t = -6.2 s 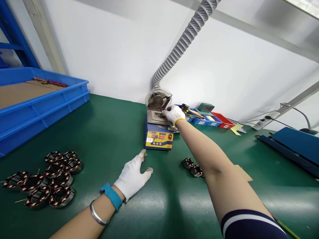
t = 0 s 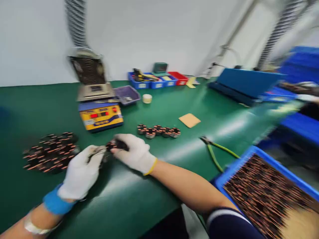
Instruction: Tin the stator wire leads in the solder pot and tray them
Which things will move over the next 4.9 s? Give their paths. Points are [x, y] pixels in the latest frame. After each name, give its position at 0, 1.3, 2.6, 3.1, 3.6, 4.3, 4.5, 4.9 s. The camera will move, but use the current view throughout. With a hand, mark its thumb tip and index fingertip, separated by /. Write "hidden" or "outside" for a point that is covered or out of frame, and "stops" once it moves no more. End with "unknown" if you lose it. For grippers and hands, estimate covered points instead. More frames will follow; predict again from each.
copper-wound stator ring: [113, 146] [114, 149] [94, 69] [97, 72] [99, 70] [95, 101] [95, 138] [102, 141]
left hand: [107, 145]/[107, 149] [104, 150]/[103, 157] [115, 158]/[118, 156] [118, 157]/[120, 155] [116, 156]/[119, 151] [109, 146]/[93, 131] [102, 144]/[91, 132] [107, 150]/[97, 131]
right hand: [108, 152]/[109, 144] [115, 152]/[115, 140] [97, 79]/[94, 70] [100, 84]/[97, 76] [95, 76]/[96, 68] [89, 101]/[94, 91] [84, 138]/[92, 128] [93, 138]/[104, 134]

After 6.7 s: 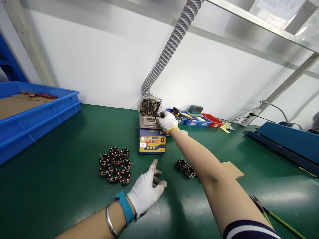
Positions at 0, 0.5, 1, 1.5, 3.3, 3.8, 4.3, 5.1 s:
copper-wound stator ring: [160, 116] [164, 117] [221, 153] hidden [229, 185] stops
left hand: [163, 183]/[156, 160] [162, 182]/[156, 159] [163, 181]/[154, 159] [163, 191]/[161, 166] unknown
right hand: [157, 117]/[159, 115] [164, 114]/[165, 117] [223, 155]/[218, 154] [210, 166]/[207, 159] unknown

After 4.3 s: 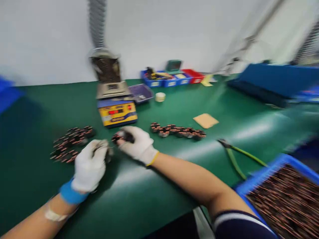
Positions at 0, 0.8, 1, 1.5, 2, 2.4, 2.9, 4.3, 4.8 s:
copper-wound stator ring: [120, 138] [115, 138] [112, 141] [112, 141] [117, 125] [105, 70] [104, 74] [105, 81] [104, 77]
left hand: [109, 140]/[109, 146] [92, 144]/[95, 146] [113, 146]/[111, 153] [103, 146]/[106, 147] [123, 159]/[120, 153] [123, 151]/[119, 139] [123, 150]/[120, 141] [120, 145]/[113, 129] [119, 146]/[114, 130]
right hand: [115, 142]/[116, 135] [120, 142]/[121, 129] [117, 144]/[119, 131] [115, 146]/[116, 132] [123, 129]/[126, 116] [113, 81]/[111, 71] [114, 87]/[111, 79] [111, 85]/[115, 84] [109, 85]/[113, 83]

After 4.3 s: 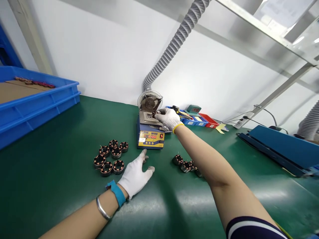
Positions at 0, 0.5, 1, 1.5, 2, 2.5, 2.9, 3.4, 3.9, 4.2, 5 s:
copper-wound stator ring: [158, 114] [154, 109] [155, 109] [163, 115] [237, 191] [228, 184] stops
copper-wound stator ring: [119, 167] [119, 167] [119, 167] [119, 167] [134, 166] [147, 166] [142, 166] [147, 169] [154, 164] [155, 163] [168, 131]
left hand: [151, 167]/[145, 149] [151, 167]/[146, 150] [151, 166]/[147, 150] [149, 164]/[145, 148] [142, 161]/[135, 155] [147, 170]/[147, 159] [147, 170]/[143, 160] [148, 173]/[149, 156] [143, 159]/[142, 161] [145, 160]/[141, 166] [154, 171]/[151, 168]
right hand: [156, 115]/[157, 114] [152, 113]/[153, 112] [152, 112]/[154, 111] [163, 114]/[164, 116] [234, 189]/[231, 193] [172, 178]/[169, 164] [152, 180]/[150, 160] [151, 174]/[151, 160] [157, 170]/[156, 156] [158, 168]/[158, 155] [166, 134]/[166, 126]

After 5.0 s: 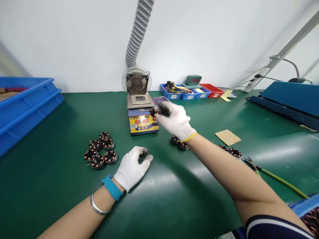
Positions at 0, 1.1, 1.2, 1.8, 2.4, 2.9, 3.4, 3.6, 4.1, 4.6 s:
copper-wound stator ring: [157, 112] [141, 84] [142, 84] [127, 143] [139, 113] [138, 94] [140, 90] [137, 95] [139, 104] [141, 97]
left hand: [149, 156]/[147, 153] [149, 156]/[149, 150] [149, 156]/[148, 149] [137, 143]/[127, 132] [152, 154]/[137, 135] [151, 155]/[145, 140] stops
right hand: [155, 115]/[155, 106] [142, 90]/[142, 85] [143, 91]/[143, 86] [129, 139]/[131, 139] [140, 115]/[142, 109] [140, 97]/[142, 94] [140, 95]/[142, 92] [138, 94]/[142, 93] [140, 99]/[145, 102] [142, 96]/[147, 94]

